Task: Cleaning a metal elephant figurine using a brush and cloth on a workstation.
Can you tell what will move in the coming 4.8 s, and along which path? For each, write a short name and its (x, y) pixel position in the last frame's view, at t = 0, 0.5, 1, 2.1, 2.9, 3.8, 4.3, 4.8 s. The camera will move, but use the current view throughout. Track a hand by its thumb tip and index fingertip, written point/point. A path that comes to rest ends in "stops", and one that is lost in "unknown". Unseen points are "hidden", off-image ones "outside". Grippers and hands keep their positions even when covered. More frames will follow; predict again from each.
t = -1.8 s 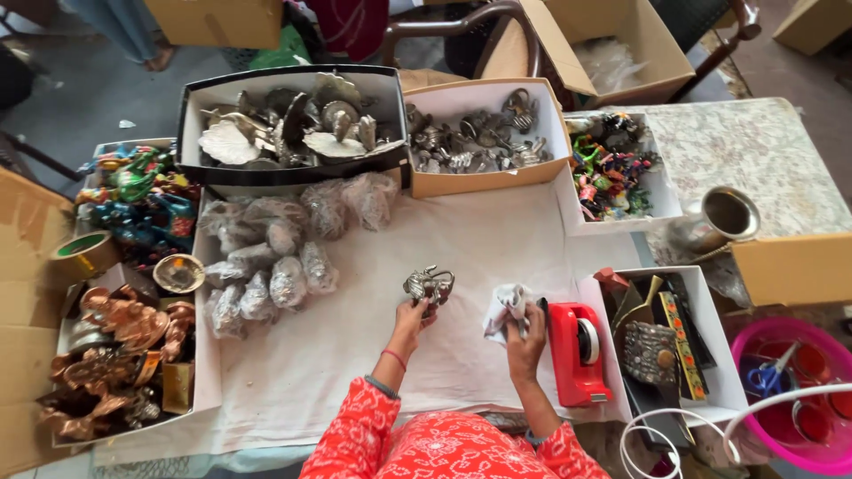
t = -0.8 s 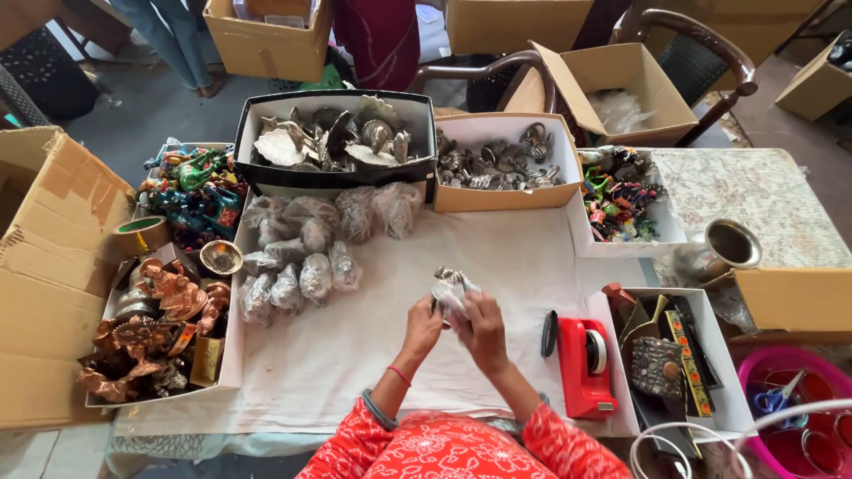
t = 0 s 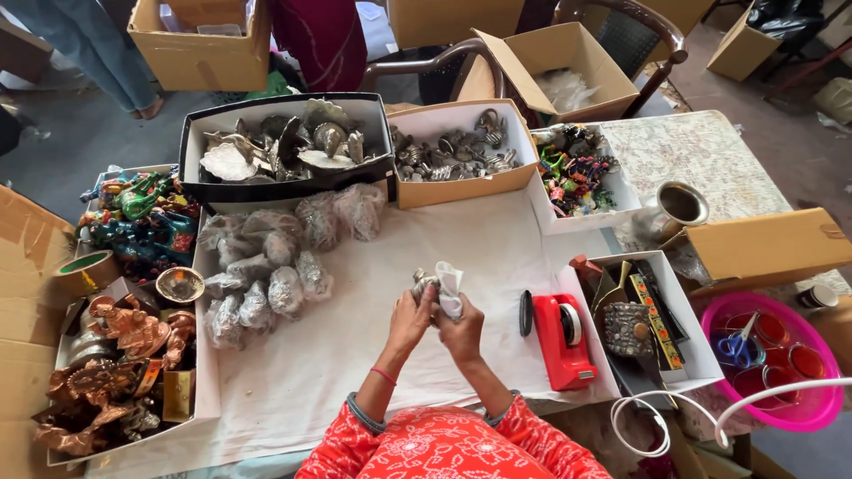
silver metal elephant figurine: (426, 290) (425, 326) (429, 311) (424, 323) (406, 296) (412, 296) (422, 322) (421, 314)
white cleaning cloth: (449, 289) (426, 291) (428, 263) (435, 275) (432, 327) (430, 318) (438, 297) (446, 313)
left hand: (438, 290)/(419, 297) (411, 285)/(439, 291) (416, 281)/(437, 299) (402, 290)/(440, 302) (389, 291)/(403, 296) (397, 288)/(412, 298) (410, 293)/(427, 314) (400, 294)/(413, 297)
right hand: (432, 302)/(441, 303) (434, 307)/(440, 281) (438, 273)/(429, 268) (436, 281)/(431, 283) (441, 339)/(437, 320) (442, 322)/(444, 311) (433, 294)/(432, 297) (447, 307)/(442, 307)

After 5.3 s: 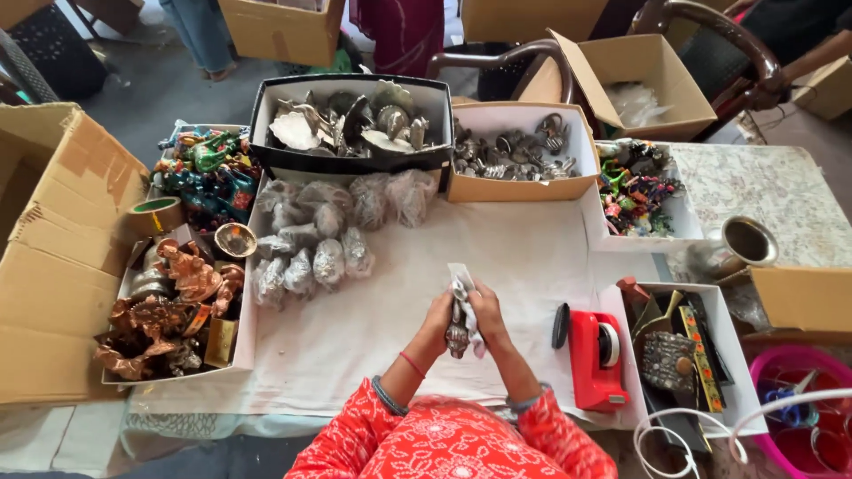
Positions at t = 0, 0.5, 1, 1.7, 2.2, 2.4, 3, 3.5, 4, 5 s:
silver metal elephant figurine: (458, 327) (452, 330) (467, 312) (458, 306) (451, 318) (461, 312) (464, 312) (441, 298) (433, 289) (461, 288)
white cleaning cloth: (465, 293) (465, 301) (484, 304) (492, 301) (437, 283) (459, 247) (480, 281) (459, 290) (463, 294) (497, 295)
left hand: (451, 288)/(466, 295) (441, 274)/(470, 289) (445, 295)/(437, 287) (471, 329)/(460, 312) (478, 346)/(464, 314) (466, 343)/(449, 304) (469, 336)/(472, 319) (455, 316)/(446, 304) (441, 299)/(443, 293) (451, 300)/(433, 313)
right hand: (467, 296)/(457, 286) (461, 303)/(452, 281) (483, 287)/(481, 281) (491, 288)/(487, 279) (444, 283)/(447, 279) (465, 250)/(469, 250) (473, 273)/(464, 275) (454, 296)/(457, 284) (464, 302)/(463, 287) (479, 291)/(479, 278)

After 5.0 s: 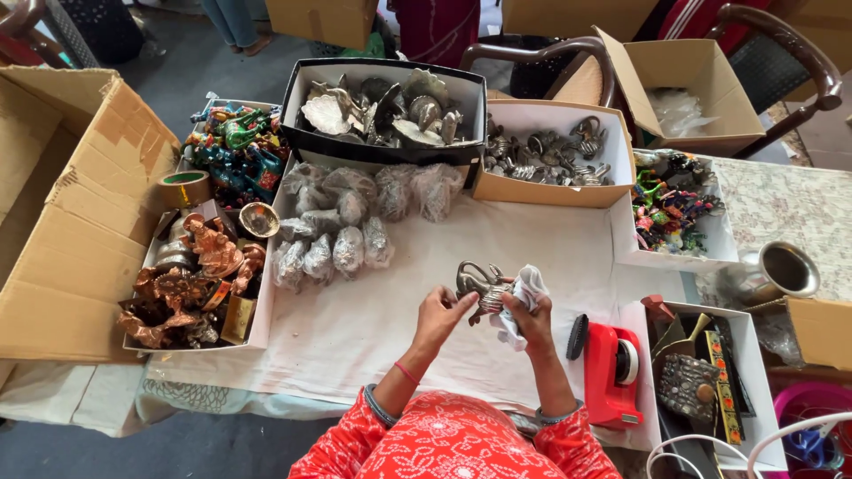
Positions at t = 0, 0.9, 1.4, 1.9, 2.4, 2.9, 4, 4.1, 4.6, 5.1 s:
silver metal elephant figurine: (485, 289) (459, 298) (472, 297) (474, 290) (466, 285) (469, 289) (465, 319) (463, 319) (463, 309) (477, 320)
white cleaning cloth: (522, 301) (474, 283) (511, 273) (513, 294) (486, 321) (511, 302) (489, 323) (484, 316) (489, 310) (510, 307)
left hand: (473, 299)/(453, 311) (474, 306)/(468, 293) (477, 311)/(468, 294) (466, 297)/(470, 292) (447, 285)/(453, 279) (445, 279)/(458, 277) (450, 281)/(466, 294) (452, 281)/(466, 296) (443, 278)/(469, 284) (461, 272)/(481, 290)
right hand: (504, 295)/(505, 281) (479, 292)/(493, 260) (520, 281)/(528, 252) (515, 287)/(504, 283) (478, 312)/(487, 303) (525, 295)/(527, 279) (491, 315)/(488, 287) (484, 313)/(482, 289) (491, 301)/(489, 291) (514, 303)/(516, 282)

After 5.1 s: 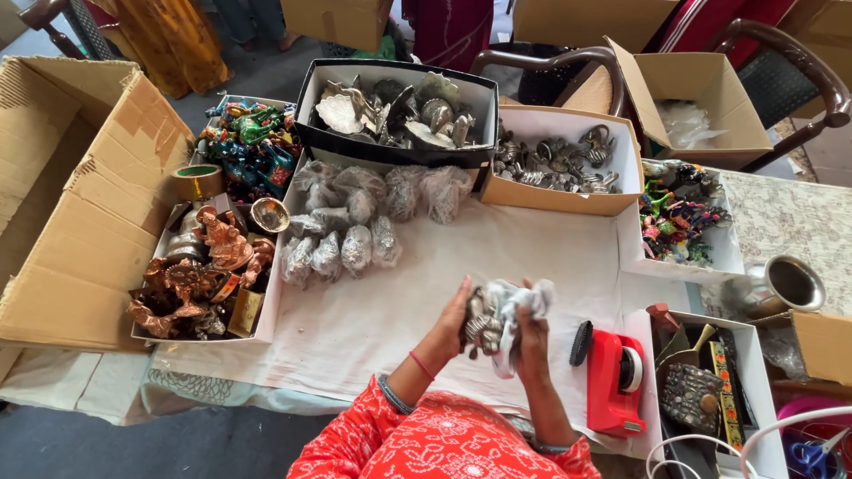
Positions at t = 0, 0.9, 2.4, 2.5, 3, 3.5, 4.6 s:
silver metal elephant figurine: (481, 323) (498, 294) (476, 311) (478, 315) (494, 307) (509, 294) (498, 294)
white cleaning cloth: (514, 311) (541, 265) (487, 293) (490, 295) (521, 298) (540, 276) (568, 277)
left hand: (466, 275)/(485, 293) (473, 273)/(510, 290) (487, 325)/(480, 303) (490, 324)/(483, 295) (500, 326)/(497, 287) (503, 298)/(495, 292) (490, 305)/(488, 293)
right hand: (518, 307)/(520, 287) (545, 248)/(531, 254) (489, 302)/(485, 279) (486, 310)/(493, 284) (513, 300)/(531, 282) (541, 280)/(536, 263) (580, 268)/(577, 281)

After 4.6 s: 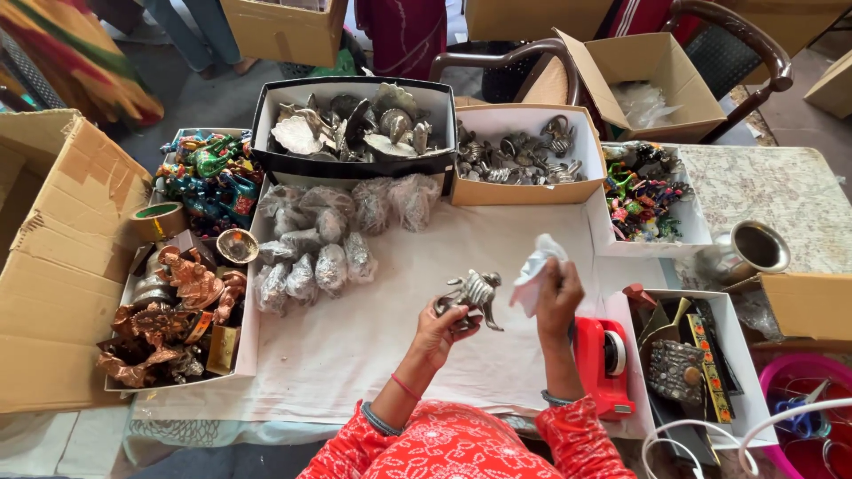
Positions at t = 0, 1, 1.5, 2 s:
silver metal elephant figurine: (471, 297) (453, 288) (459, 298) (456, 313)
white cleaning cloth: (537, 271) (461, 312) (483, 349) (549, 307)
left hand: (464, 309)/(462, 296) (459, 307)/(444, 297) (448, 305)/(445, 294) (439, 314)/(442, 302)
right hand: (548, 261)/(547, 274) (471, 322)/(467, 300) (481, 318)/(476, 313) (504, 320)/(521, 298)

